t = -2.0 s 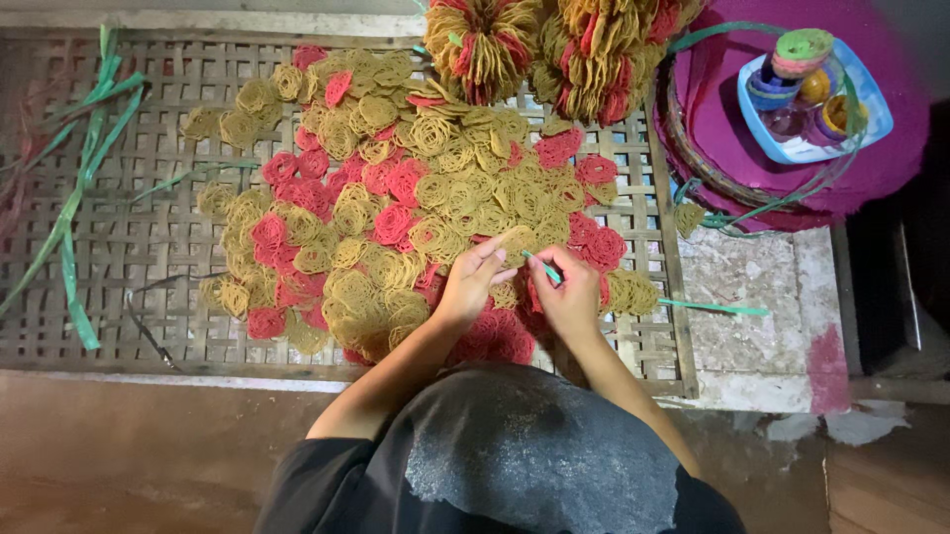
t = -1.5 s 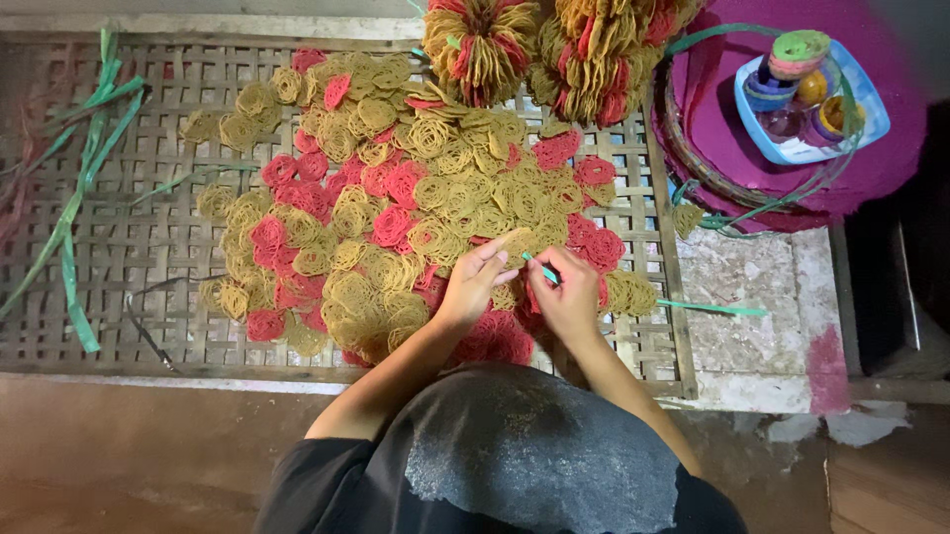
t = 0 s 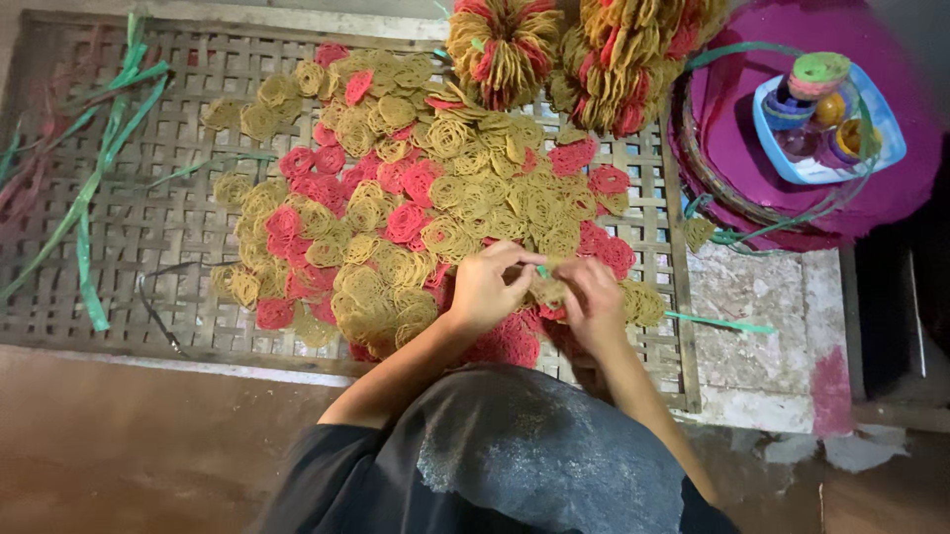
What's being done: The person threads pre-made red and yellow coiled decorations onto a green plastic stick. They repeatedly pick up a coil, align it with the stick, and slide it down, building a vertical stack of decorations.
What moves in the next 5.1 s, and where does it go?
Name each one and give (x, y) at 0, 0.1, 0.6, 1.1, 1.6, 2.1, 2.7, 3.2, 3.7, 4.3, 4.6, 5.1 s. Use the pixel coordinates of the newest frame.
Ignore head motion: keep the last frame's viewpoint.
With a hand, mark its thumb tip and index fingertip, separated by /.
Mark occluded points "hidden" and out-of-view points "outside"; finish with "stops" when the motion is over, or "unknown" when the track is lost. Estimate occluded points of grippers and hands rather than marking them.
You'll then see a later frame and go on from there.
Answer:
yellow coil: hidden hidden hidden (501, 252) (524, 261) (548, 297) (546, 295) hidden hidden hidden hidden hidden
yellow coil: hidden hidden hidden hidden hidden hidden hidden (514, 237) (533, 257) (548, 294) hidden hidden
yellow coil: hidden hidden hidden hidden hidden hidden hidden hidden hidden hidden (475, 178) (517, 235)
left hand: (532, 266)/(542, 254) (532, 264)/(543, 252) (444, 257)/(472, 214) (485, 245)/(493, 233) (507, 264)/(526, 247) (521, 251)/(532, 239) (435, 199)/(448, 172) (498, 230)/(516, 222) (519, 253)/(542, 239) (477, 213)/(474, 170) (470, 209)/(475, 191) (507, 244)/(513, 219)
right hand: (561, 281)/(559, 267) (574, 294)/(566, 281) (585, 270)/(579, 273) (531, 264)/(535, 260) (532, 263)/(539, 244) (574, 287)/(564, 273) (573, 270)/(571, 268) (541, 261)/(543, 262) (545, 261)/(547, 261) (577, 272)/(565, 272) (555, 270)/(548, 265) (538, 258)/(539, 260)

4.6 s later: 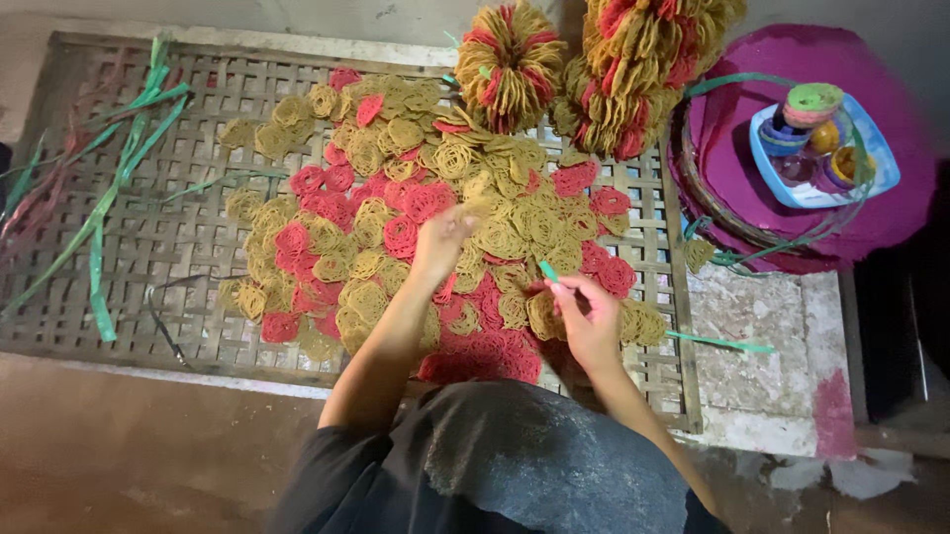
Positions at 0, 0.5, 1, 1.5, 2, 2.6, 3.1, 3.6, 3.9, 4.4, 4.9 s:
yellow coil: (479, 197) (520, 253) (529, 261) (533, 263) (544, 267) (544, 310) hidden hidden hidden hidden hidden
yellow coil: hidden hidden hidden hidden hidden hidden (510, 249) (523, 259) (524, 260) (527, 262) (535, 285)
left hand: (474, 227)/(479, 210) (510, 261)/(516, 238) (522, 272)/(529, 247) (521, 273)/(531, 250) (522, 272)/(538, 264) (459, 163)/(438, 127) (500, 249)/(513, 227) (516, 270)/(530, 246) (516, 272)/(530, 247) (520, 279)/(534, 252) (524, 274)/(535, 260)
right hand: (557, 288)/(550, 283) (541, 276)/(541, 278) (538, 275)/(542, 276) (539, 278)/(544, 280) (566, 280)/(565, 266) (565, 285)/(555, 289) (542, 272)/(545, 271) (539, 273)/(545, 271) (539, 275)/(543, 273) (536, 277)/(541, 273) (544, 279)/(549, 268)

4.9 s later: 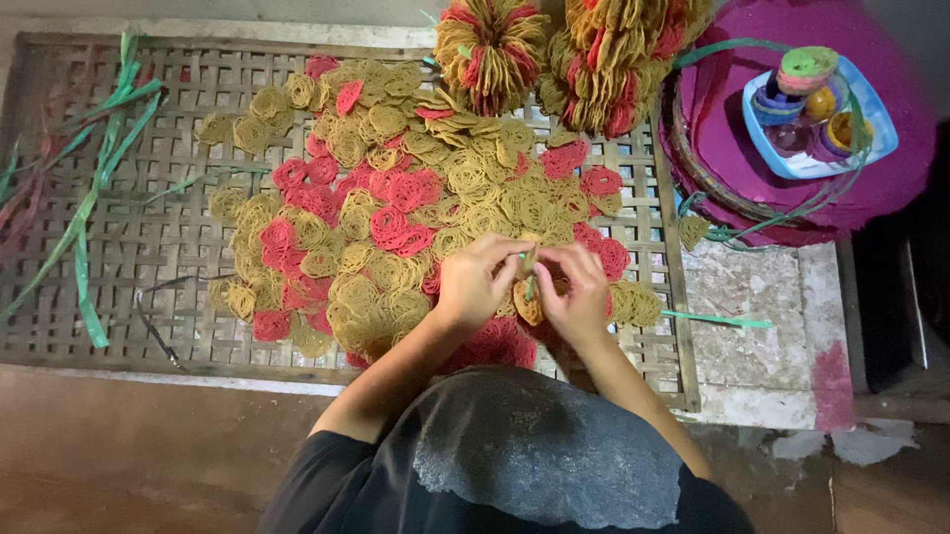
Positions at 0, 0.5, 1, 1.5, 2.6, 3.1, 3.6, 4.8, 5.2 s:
green plastic strip with threaded coils: (615, 301) (614, 302) (612, 302) (613, 301) (613, 301) (615, 302) (614, 303) (612, 302) (589, 302)
yellow coil: (528, 270) (538, 292) hidden hidden hidden hidden hidden hidden hidden
yellow coil: hidden hidden (477, 201) (510, 241) (534, 258) (542, 289) hidden hidden hidden
yellow coil: hidden hidden hidden hidden hidden hidden (488, 217) (531, 293) (484, 278)
left hand: (516, 260)/(527, 245) (506, 212)/(518, 186) (464, 188)/(476, 181) (502, 233)/(516, 221) (519, 246)/(530, 233) (498, 232)/(517, 194) (480, 211)/(491, 190) (529, 234)/(542, 218) (426, 196)/(434, 182)
right hand: (537, 264)/(542, 252) (559, 268)/(551, 267) (544, 263)/(544, 262) (531, 251)/(537, 250) (548, 251)/(554, 239) (572, 251)/(564, 248) (546, 257)/(545, 258) (569, 257)/(559, 260) (504, 279)/(500, 268)

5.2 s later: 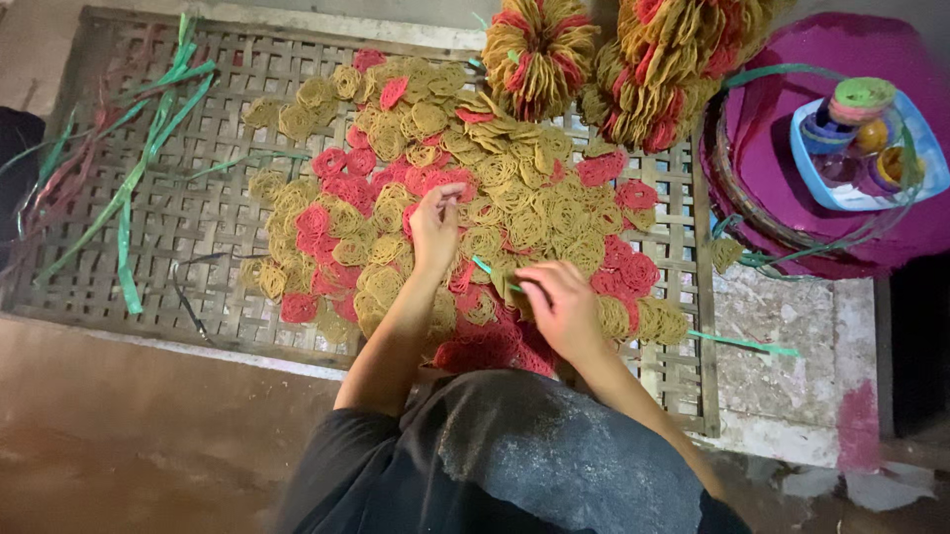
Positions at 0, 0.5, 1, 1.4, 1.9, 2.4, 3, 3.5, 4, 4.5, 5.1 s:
green plastic strip with threaded coils: (612, 316) (607, 314) (608, 316) (609, 315) (630, 315) (633, 316) (631, 317) (629, 315) stops
yellow coil: hidden hidden hidden (476, 206) (541, 237) (551, 259) (551, 287) (549, 299) hidden hidden hidden
red coil: (419, 222) (419, 222) (419, 222) (419, 222) (419, 222) (419, 222) (419, 222) (430, 223) (498, 228) (524, 241) (534, 258)
left hand: (457, 196)/(466, 182) (475, 213)/(481, 192) (497, 223)/(485, 182) (485, 199)/(490, 185) (536, 244)/(552, 227) (531, 264)/(555, 248) (545, 258)/(558, 254) (419, 226)/(432, 204) (472, 231)/(479, 221) (507, 250)/(511, 240) (523, 254)/(533, 247)
right hand: (527, 284)/(524, 274) (484, 277)/(492, 261) (473, 280)/(480, 262) (495, 263)/(500, 256) (553, 260)/(566, 252) (559, 259)/(564, 240) (571, 267)/(567, 254) (547, 279)/(543, 271) (530, 260)/(528, 259) (532, 255)/(540, 256) (538, 259)/(542, 259)

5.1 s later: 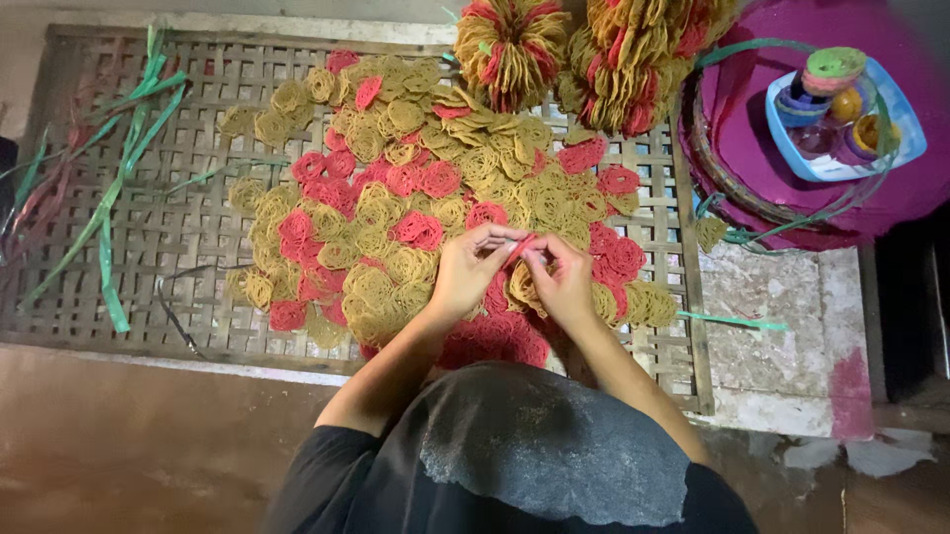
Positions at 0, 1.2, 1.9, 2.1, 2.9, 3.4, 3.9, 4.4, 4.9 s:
green plastic strip with threaded coils: (613, 301) (617, 302) (616, 301) (615, 302) (589, 298) (619, 296) (607, 312) (611, 326) (619, 328)
red coil: (520, 249) (529, 276) hidden hidden hidden hidden hidden hidden hidden
red coil: (487, 217) (490, 211) (516, 233) (516, 234) (529, 262) (587, 267) (551, 290) (541, 329) hidden
left hand: (511, 247)/(520, 239) (488, 210)/(498, 194) (502, 234)/(516, 213) (504, 233)/(518, 213) (507, 237)/(521, 230) (590, 240)/(613, 235) (517, 258)/(533, 253) (483, 300)/(495, 293) (478, 261)/(502, 230)
right hand: (526, 251)/(529, 250) (537, 250)/(534, 247) (531, 242)/(532, 242) (523, 244)/(529, 244) (638, 260)/(635, 243) (685, 311)/(689, 308) (724, 321)/(723, 316) (560, 315)/(563, 285) (545, 301)/(543, 300)

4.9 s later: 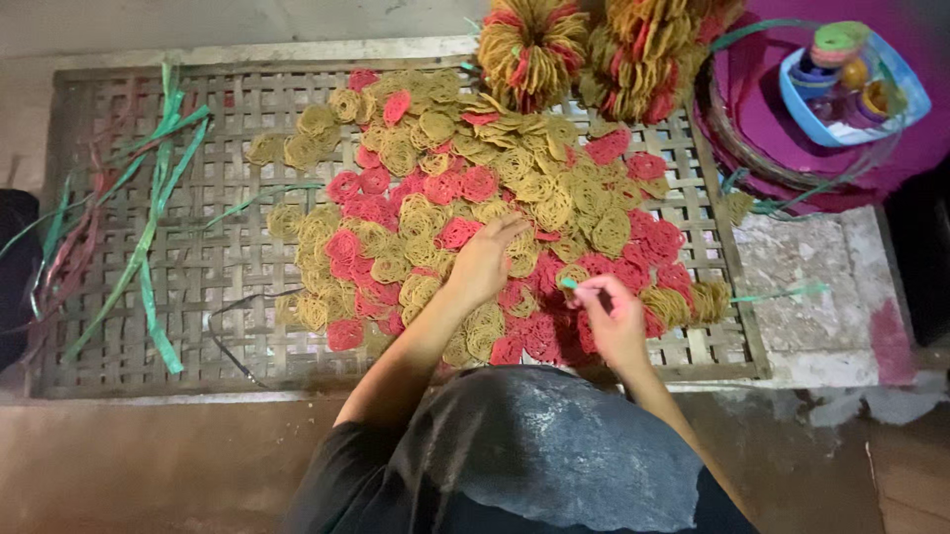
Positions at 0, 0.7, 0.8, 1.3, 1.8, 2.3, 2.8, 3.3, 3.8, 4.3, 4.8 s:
yellow coil: (518, 245) (528, 250) (534, 253) (556, 253) (572, 275) (601, 309) (598, 307) hidden hidden hidden hidden
left hand: (510, 261)/(530, 228) (513, 253)/(521, 243) (519, 257)/(528, 245) (538, 268)/(549, 251) (562, 261)/(566, 255) (564, 282)/(585, 269) (560, 278)/(577, 262) (530, 256)/(545, 262) (534, 264)/(548, 267) (538, 266)/(547, 266) (542, 267)/(552, 261)
right hand: (580, 292)/(577, 292) (551, 264)/(554, 264) (549, 264)/(554, 264) (559, 269)/(556, 262) (617, 274)/(607, 250) (622, 283)/(615, 275) (609, 276)/(606, 268) (563, 273)/(568, 271) (560, 277)/(563, 270) stops

